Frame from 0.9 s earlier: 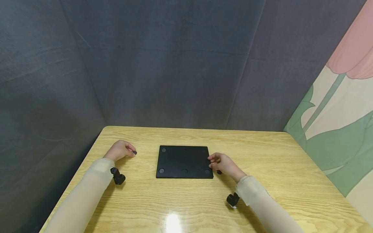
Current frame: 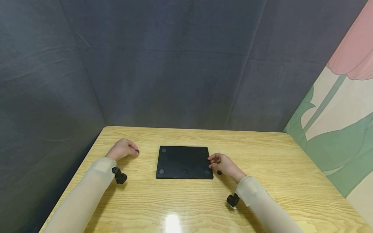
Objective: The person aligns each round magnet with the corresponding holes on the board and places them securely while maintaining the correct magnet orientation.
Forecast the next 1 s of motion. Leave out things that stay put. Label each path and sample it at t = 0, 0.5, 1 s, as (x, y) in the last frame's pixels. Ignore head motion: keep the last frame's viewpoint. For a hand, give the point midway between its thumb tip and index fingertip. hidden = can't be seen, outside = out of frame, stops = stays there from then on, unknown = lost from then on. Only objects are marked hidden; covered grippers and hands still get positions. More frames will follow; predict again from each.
round dark gray magnet: (138, 151) (157, 147) (178, 151)
left hand: (142, 153) (162, 148) (182, 153)

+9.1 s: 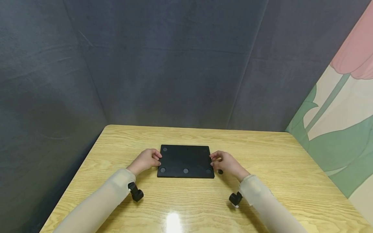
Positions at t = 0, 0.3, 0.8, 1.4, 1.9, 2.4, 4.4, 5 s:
round dark gray magnet: (220, 172) (220, 172) (220, 172) (220, 172) (221, 172) (221, 172) (219, 166) (217, 153)
right hand: (215, 161) (218, 156) (222, 156) (224, 166) (224, 170) (225, 172) (224, 168) (222, 155)

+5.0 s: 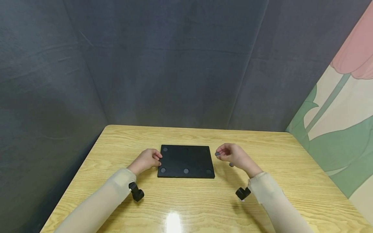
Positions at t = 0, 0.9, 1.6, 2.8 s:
round dark gray magnet: (217, 153) (210, 136) (195, 130) (186, 144)
right hand: (222, 155) (214, 138) (200, 132) (190, 146)

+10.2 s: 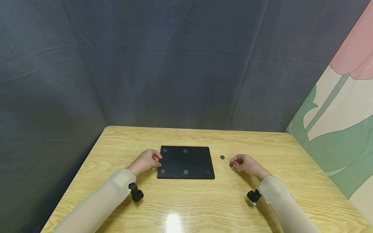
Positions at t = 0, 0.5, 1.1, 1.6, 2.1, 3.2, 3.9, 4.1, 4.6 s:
round dark gray magnet: (231, 165) (231, 165) (231, 165) (231, 165) (230, 162) (221, 162) (214, 165) (212, 166) (210, 168)
right hand: (235, 166) (236, 166) (235, 166) (236, 167) (235, 163) (227, 163) (219, 166) (218, 167) (215, 169)

